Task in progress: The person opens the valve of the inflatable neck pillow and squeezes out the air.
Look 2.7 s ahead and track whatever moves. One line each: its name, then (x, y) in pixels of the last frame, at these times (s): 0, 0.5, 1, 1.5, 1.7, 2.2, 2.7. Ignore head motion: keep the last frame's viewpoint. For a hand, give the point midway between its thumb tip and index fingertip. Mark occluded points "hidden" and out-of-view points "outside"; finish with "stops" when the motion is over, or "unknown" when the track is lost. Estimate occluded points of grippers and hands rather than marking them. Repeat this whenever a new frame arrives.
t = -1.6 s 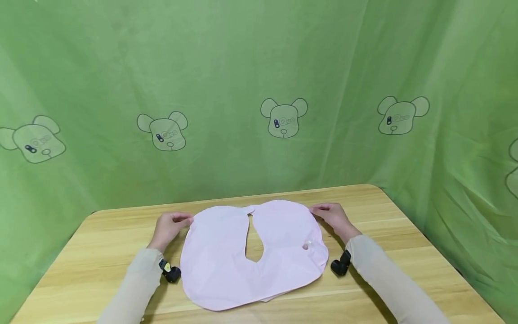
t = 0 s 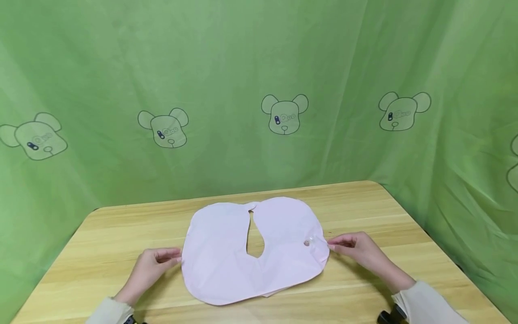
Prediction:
right hand: (340, 244) (343, 254) (339, 254) (337, 252) (338, 253) (341, 256) (343, 261)

